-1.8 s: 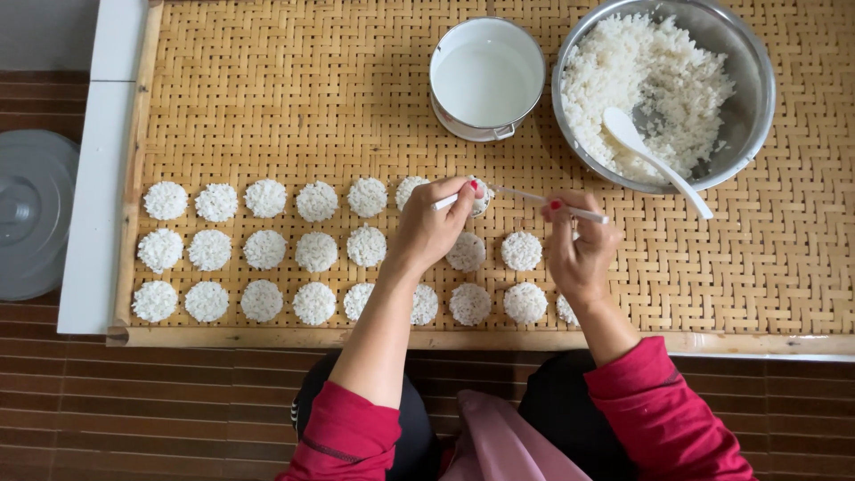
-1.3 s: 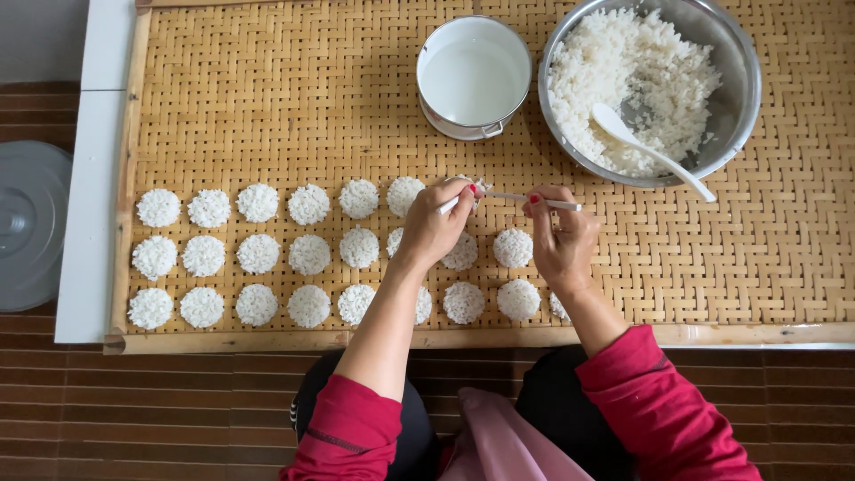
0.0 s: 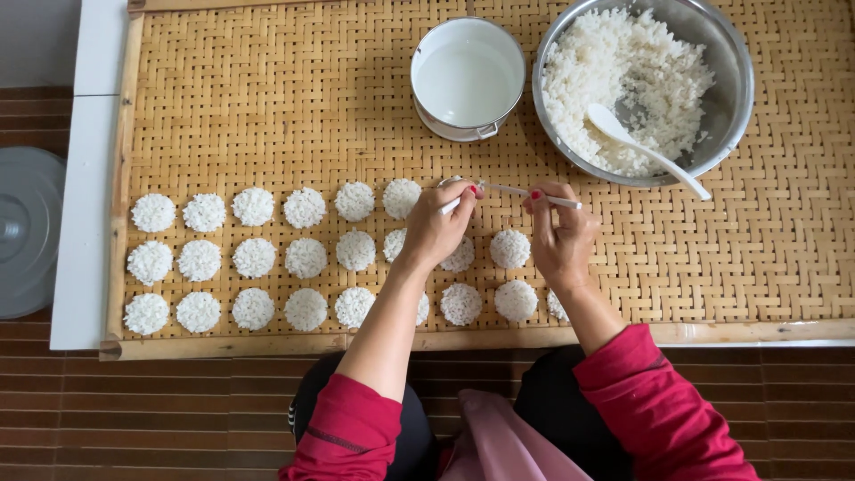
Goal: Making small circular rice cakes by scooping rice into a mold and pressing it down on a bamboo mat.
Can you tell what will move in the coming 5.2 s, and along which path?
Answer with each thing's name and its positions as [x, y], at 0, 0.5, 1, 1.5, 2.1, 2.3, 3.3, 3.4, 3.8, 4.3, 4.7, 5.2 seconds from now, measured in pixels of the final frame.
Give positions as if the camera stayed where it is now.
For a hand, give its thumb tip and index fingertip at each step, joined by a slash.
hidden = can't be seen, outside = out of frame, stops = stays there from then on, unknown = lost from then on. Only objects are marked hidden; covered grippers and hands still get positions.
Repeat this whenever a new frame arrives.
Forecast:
white chopstick: [457, 200] [432, 196] [409, 193] [406, 201] [412, 202] [415, 201] [440, 201] [449, 197] [453, 200] [432, 205] [421, 209] [411, 206]
white chopstick: [532, 195] [525, 200] [497, 208] [506, 210] [510, 204] [504, 207] [529, 198] [530, 196] [529, 196] [515, 206] [528, 208] [526, 206]
left hand: [470, 189]/[480, 194] [448, 187]/[455, 205] [421, 190]/[420, 190] [418, 193]/[421, 195] [421, 197]/[426, 198] [423, 197]/[428, 197] [453, 195]/[461, 191] [460, 195]/[466, 190] [462, 195]/[469, 193] [443, 199]/[445, 204] [431, 201]/[434, 209] [421, 197]/[427, 201]
right hand: [541, 187]/[528, 190] [535, 193]/[520, 194] [508, 204]/[498, 206] [515, 203]/[498, 206] [520, 200]/[504, 200] [516, 200]/[502, 202] [545, 193]/[530, 195] [545, 192]/[529, 195] [541, 190]/[525, 191] [528, 199]/[512, 202] [541, 198]/[524, 206] [543, 196]/[525, 203]

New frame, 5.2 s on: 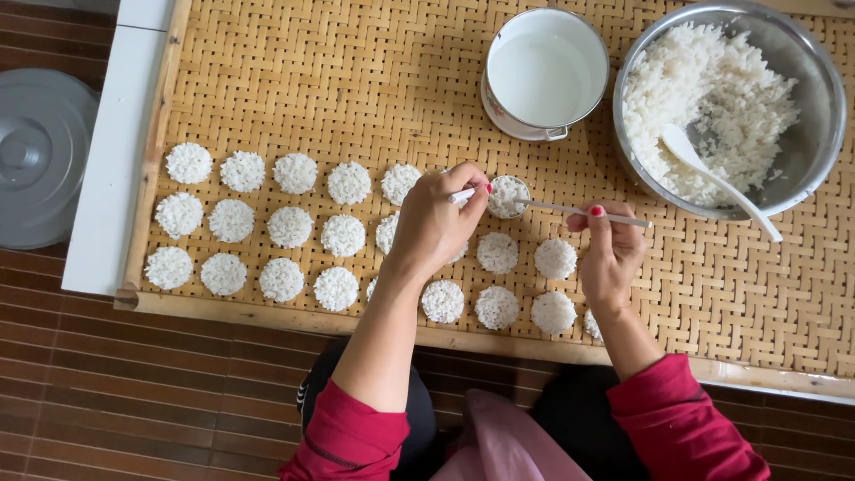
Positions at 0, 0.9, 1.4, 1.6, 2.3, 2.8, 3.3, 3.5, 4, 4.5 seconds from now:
white chopstick: [583, 212] [581, 203] [569, 200] [571, 195] [587, 196] [596, 194] [596, 195] [592, 199] [606, 204] [593, 198]
right hand: [604, 205]/[582, 209] [608, 199]/[591, 200] [594, 195]/[576, 194] [598, 193]/[580, 192] [613, 193]/[597, 193] [628, 191]/[615, 191] [629, 194]/[617, 193] [623, 195]/[613, 195] [632, 200]/[623, 199] [618, 194]/[605, 194]

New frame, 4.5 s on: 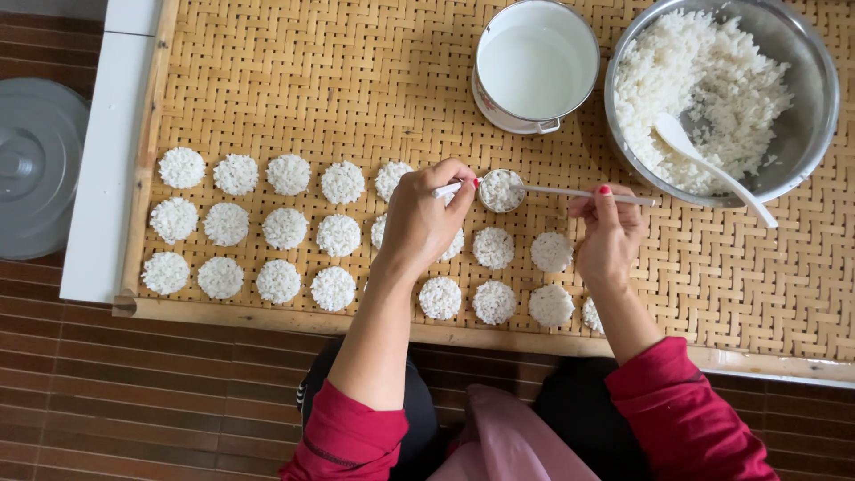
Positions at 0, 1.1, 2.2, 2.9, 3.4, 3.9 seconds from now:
right hand: [611, 189]/[598, 189] [602, 187]/[587, 185] [612, 194]/[600, 194] [602, 191]/[587, 193] [604, 192]/[592, 194] [630, 192]/[618, 194]

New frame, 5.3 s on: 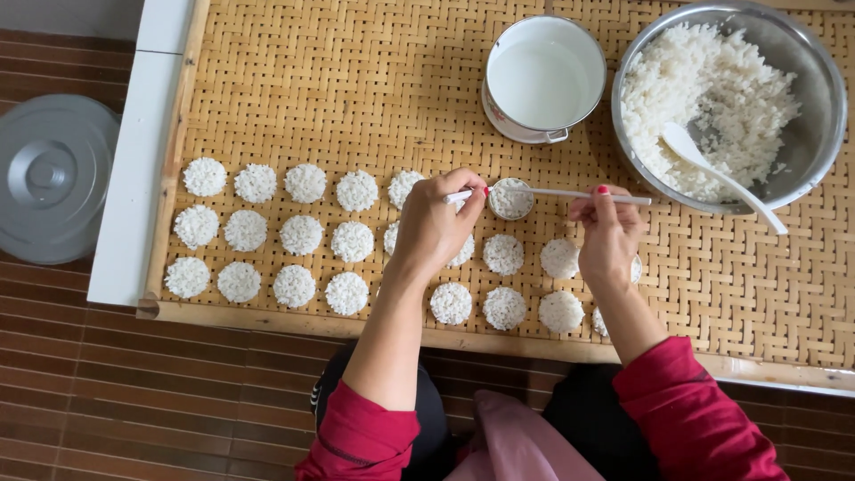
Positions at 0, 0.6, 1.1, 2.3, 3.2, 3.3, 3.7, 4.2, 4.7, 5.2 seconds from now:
white chopstick: [464, 195] [463, 194] [464, 194] [486, 189] [492, 189] [503, 199] [530, 266] [472, 210] [467, 208] [464, 207]
white chopstick: [580, 195] [568, 196] [579, 199] [605, 186] [637, 189] [632, 206] [561, 240] [475, 178] [471, 175] [468, 174]
left hand: [479, 192]/[487, 190] [479, 191]/[485, 190] [479, 190]/[485, 189] [497, 189]/[507, 187] [505, 190]/[511, 196] [519, 197]/[521, 209] [548, 260]/[540, 272] [485, 190]/[495, 209] [479, 194]/[488, 209] [480, 190]/[487, 207]
right hand: [609, 190]/[597, 189] [596, 188]/[581, 189] [604, 192]/[591, 192] [628, 181]/[617, 183] [663, 177]/[647, 185] [663, 179]/[643, 194] [600, 236]/[600, 221] [622, 288]/[652, 234] [610, 286]/[648, 236] [617, 281]/[654, 232]

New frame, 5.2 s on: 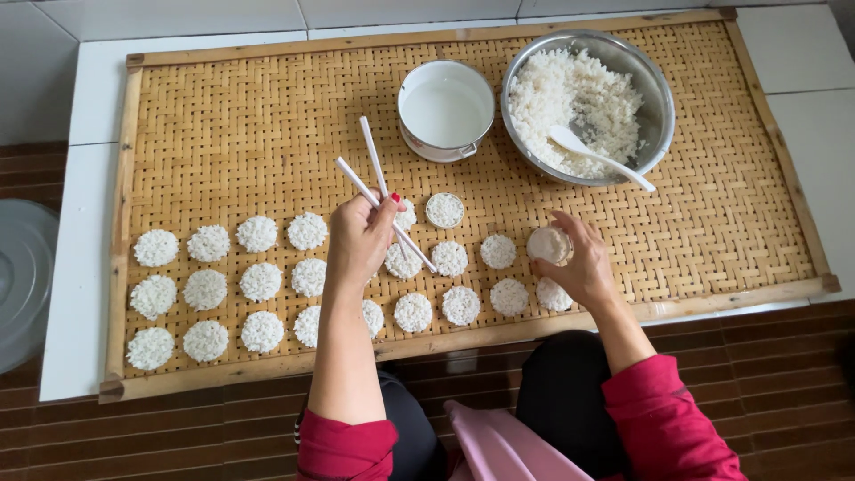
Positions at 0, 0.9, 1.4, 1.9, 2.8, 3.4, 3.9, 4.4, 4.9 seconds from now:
white plastic rice spoon: [594, 155] [594, 155] [592, 148] [665, 89] [633, 123] [607, 141] [602, 155] stops
thin clear ring mold: [552, 246] [485, 206] stops
right hand: [537, 261]/[552, 212] [477, 223]/[485, 183] [593, 156]/[601, 142] [681, 109]/[673, 93] [663, 138]/[641, 129] [620, 152]/[612, 135] [611, 167]/[608, 150] stops

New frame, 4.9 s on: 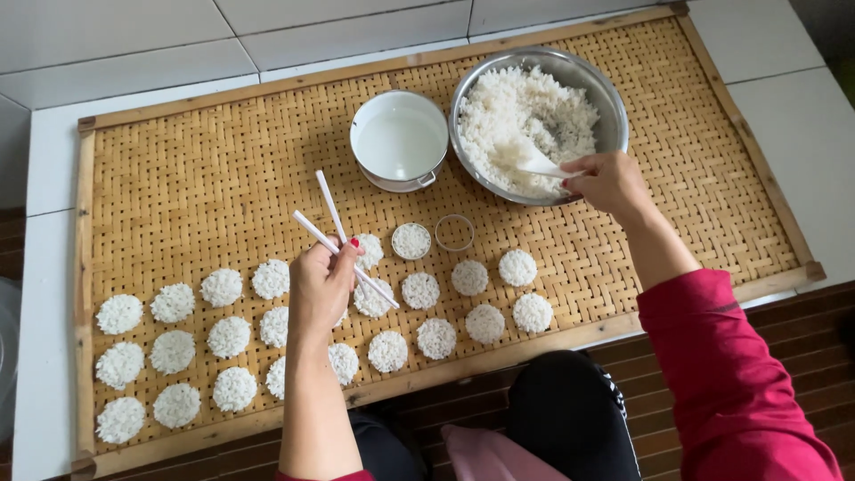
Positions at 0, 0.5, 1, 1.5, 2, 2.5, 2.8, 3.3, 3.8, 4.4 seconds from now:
white chopstick: [346, 259] [352, 256] [351, 263] [354, 261] [344, 259] [344, 260] [345, 261] [348, 263] [380, 266] [438, 283]
white chopstick: [341, 234] [348, 234] [347, 239] [350, 238] [341, 233] [341, 234] [341, 234] [346, 238] [384, 244] [473, 257]
white plastic rice spoon: [561, 172] [578, 177] [580, 188] [561, 192] [502, 236] [497, 236] [490, 227] [487, 244] [568, 180] [556, 178]
left hand: [351, 246]/[364, 255] [358, 243]/[368, 254] [357, 248]/[368, 259] [363, 250]/[367, 256] [353, 245]/[362, 259] [353, 245]/[362, 263] [352, 245]/[362, 263] [356, 249]/[364, 265] [393, 255]/[398, 263] [446, 280]/[447, 293]
right hand: [565, 185]/[563, 171] [586, 200]/[586, 179] [588, 210]/[591, 186] [573, 216]/[574, 189] [516, 251]/[506, 234] [515, 252]/[502, 233] [518, 246]/[501, 235] [519, 256]/[503, 251] [581, 192]/[579, 177] [482, 240]/[471, 250]

